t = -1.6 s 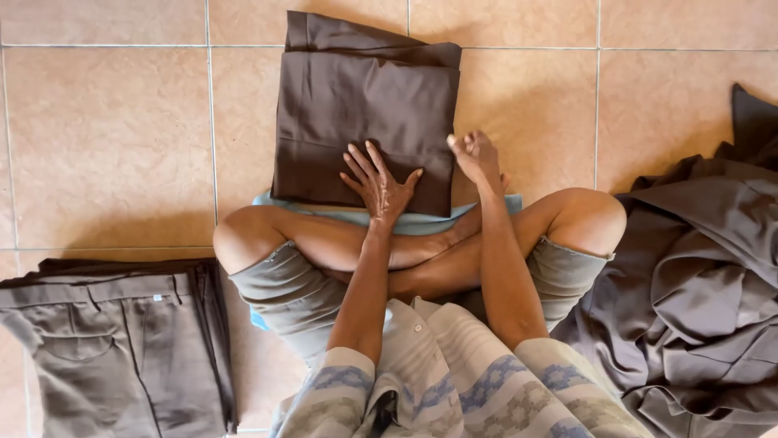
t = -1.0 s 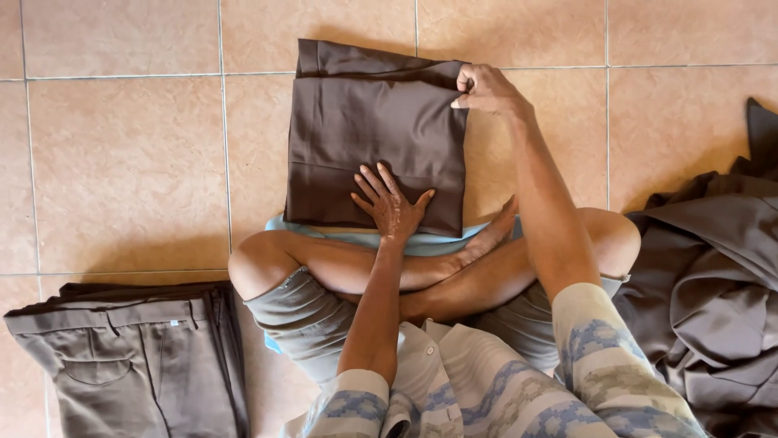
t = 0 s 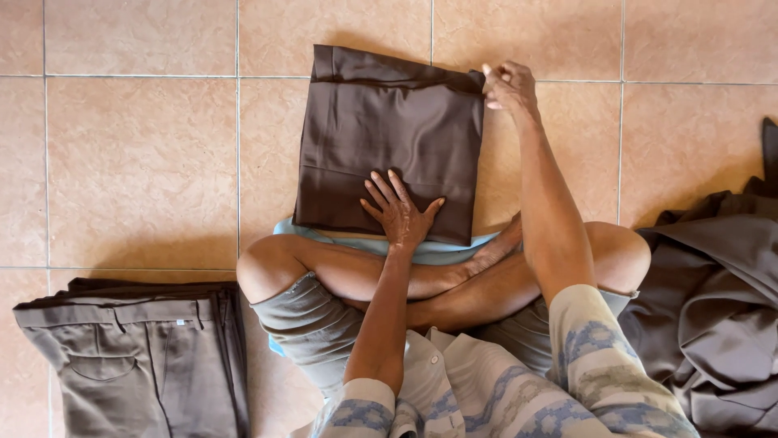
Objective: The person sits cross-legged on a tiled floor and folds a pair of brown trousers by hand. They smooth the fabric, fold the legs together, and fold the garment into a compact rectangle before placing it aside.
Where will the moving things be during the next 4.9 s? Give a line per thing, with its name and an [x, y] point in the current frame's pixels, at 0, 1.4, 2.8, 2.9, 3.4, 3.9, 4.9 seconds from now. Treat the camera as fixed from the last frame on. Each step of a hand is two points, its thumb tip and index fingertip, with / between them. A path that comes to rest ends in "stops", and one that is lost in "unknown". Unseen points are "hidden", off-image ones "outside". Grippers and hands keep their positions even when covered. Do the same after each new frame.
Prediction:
brown trousers: [391, 148] [391, 147] [396, 140] [401, 142] [414, 165] [390, 134] [411, 124]
left hand: [443, 198]/[388, 172] [445, 199]/[390, 173] [336, 178]/[314, 172] [332, 179]/[324, 169] [435, 249]/[412, 235] [423, 258]/[415, 242] [343, 184]/[335, 185]
right hand: [484, 67]/[492, 79] [491, 86]/[485, 90] [435, 169]/[466, 148] [421, 165]/[451, 143] [388, 140]/[388, 133] [473, 124]/[477, 104] [436, 189]/[455, 162]

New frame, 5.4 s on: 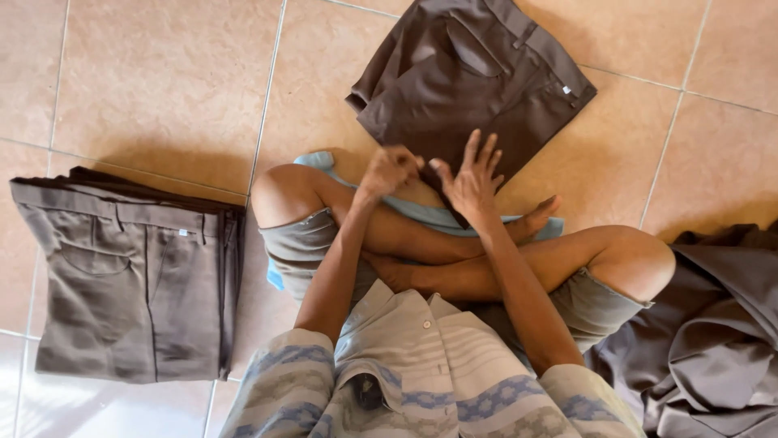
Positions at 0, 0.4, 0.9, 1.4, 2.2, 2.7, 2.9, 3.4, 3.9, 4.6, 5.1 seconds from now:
brown trousers: [474, 95] [482, 91] stops
left hand: [417, 169]/[421, 170] [420, 164]/[405, 150] [407, 138]/[408, 137] [424, 151]/[416, 141] [399, 145]/[382, 136] [380, 124]/[368, 127] [393, 156]/[382, 144] [388, 130]/[379, 132] [384, 135]/[374, 140] [387, 123]/[384, 120] [391, 130]/[386, 124]
right hand: [432, 163]/[477, 133] [448, 189]/[480, 135] [470, 193]/[492, 132] [478, 192]/[492, 132] [474, 192]/[494, 133] stops

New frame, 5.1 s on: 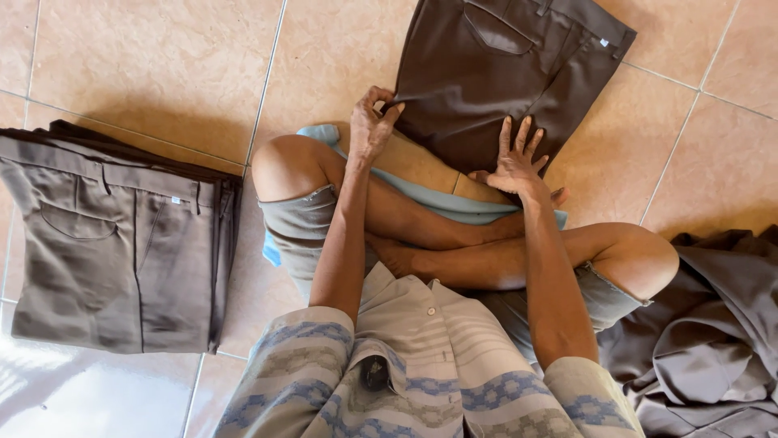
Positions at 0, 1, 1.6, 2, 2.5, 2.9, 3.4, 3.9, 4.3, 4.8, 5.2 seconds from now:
brown trousers: [504, 69] [485, 79] [424, 57] [412, 58] [448, 69] [459, 80] [470, 87] [476, 76] stops
left hand: [401, 106]/[396, 98] [383, 120]/[357, 117] [321, 82]/[298, 45] [334, 87]/[324, 59] [381, 65]/[362, 32] [398, 86]/[388, 54] [410, 96]/[395, 62] [415, 135]/[383, 78] [411, 134]/[380, 77] [421, 125]/[391, 72] [419, 133]/[395, 80]
right hand: [476, 180]/[508, 118] [469, 171]/[474, 167] [485, 145]/[483, 140] [501, 102]/[522, 93] [517, 124]/[530, 125] [521, 140]/[539, 139] [496, 125]/[527, 103] [504, 111]/[534, 92] [496, 127]/[535, 108] [514, 121]/[553, 106] [525, 118]/[569, 119]

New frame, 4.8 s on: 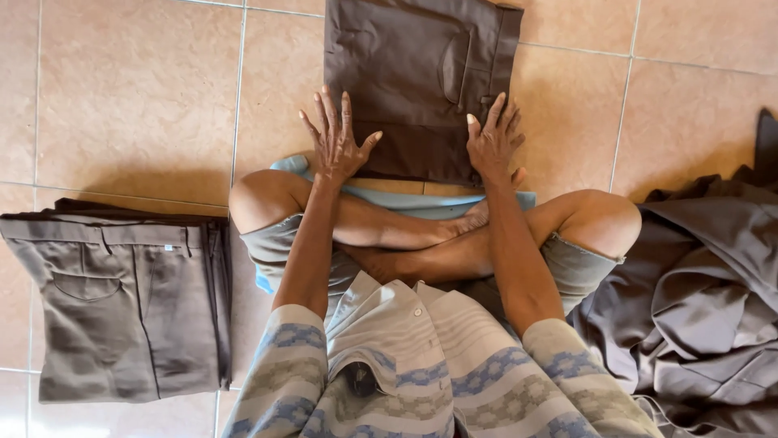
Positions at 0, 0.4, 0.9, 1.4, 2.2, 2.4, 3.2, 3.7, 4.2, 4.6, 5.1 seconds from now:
brown trousers: [419, 85] [423, 81] [421, 83] [424, 91] [421, 87] [421, 88] [375, 101] [78, 239] [109, 323] [102, 336] [106, 324]
left hand: [382, 135]/[345, 94] [384, 143]/[352, 100] [345, 119]/[318, 98] [370, 124]/[363, 95] [352, 113]/[326, 102] [351, 110]/[325, 102] [292, 122]/[280, 111] [35, 320]/outside [159, 376]/[157, 387] [165, 371]/[125, 413] [187, 341]/[148, 371]
right hand: [470, 116]/[503, 94] [481, 111]/[523, 103] [481, 114]/[513, 114] [463, 118]/[488, 94] [479, 112]/[515, 106] [487, 106]/[515, 104] [457, 66]/[464, 59] [160, 124]/[174, 114] [146, 243]/[139, 211] [152, 255]/[106, 240] [157, 268]/[129, 240]

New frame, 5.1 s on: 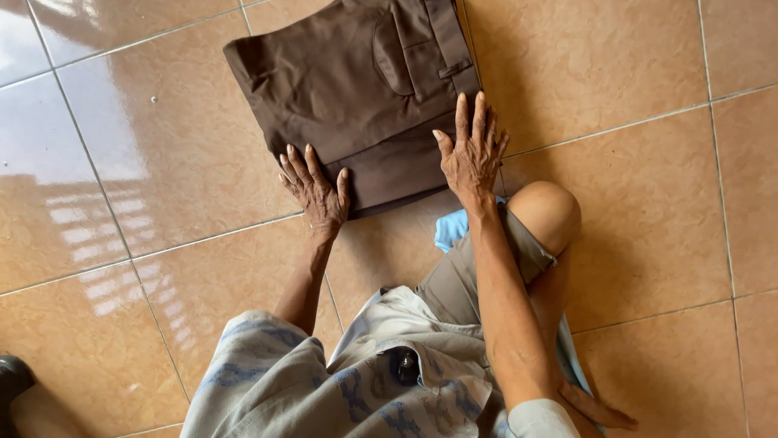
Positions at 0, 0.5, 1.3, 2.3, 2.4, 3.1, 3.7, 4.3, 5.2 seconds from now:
brown trousers: [362, 103] [417, 132] stops
brown trousers: hidden hidden hidden hidden hidden outside outside outside [658, 329]
left hand: [346, 169]/[307, 147] [377, 170]/[341, 138] outside outside outside outside outside outside [657, 237]/[616, 204]
right hand: [436, 129]/[461, 95] [478, 139]/[519, 106] outside outside outside outside outside outside [680, 387]/[753, 395]

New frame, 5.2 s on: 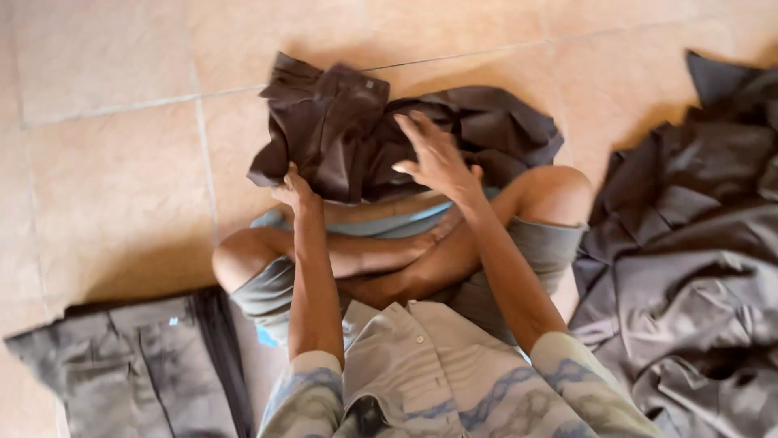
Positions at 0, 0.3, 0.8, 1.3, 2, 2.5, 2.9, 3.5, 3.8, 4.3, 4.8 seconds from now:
brown trousers: [395, 140] [360, 146] [347, 130] [321, 147] [336, 140] [338, 154] [336, 165] [324, 136] [326, 134] [339, 152] [339, 152]
left hand: [291, 153]/[271, 176] [264, 174]/[271, 193] [347, 163]/[270, 146] [335, 189]/[309, 164] [430, 214]/[429, 191] [362, 154]/[329, 135] [363, 178]/[333, 160] [367, 223]/[350, 188] [356, 151]/[343, 145] [332, 228]/[333, 214] [389, 178]/[378, 141]
right hand: [400, 165]/[396, 115] [422, 169]/[457, 113] [385, 192]/[393, 164] [328, 157]/[333, 151] [449, 130]/[478, 117] [373, 189]/[395, 175] [408, 153]/[438, 119] [476, 131]/[474, 91] [461, 96]/[462, 87] [433, 140]/[433, 127] [431, 115]/[435, 117]

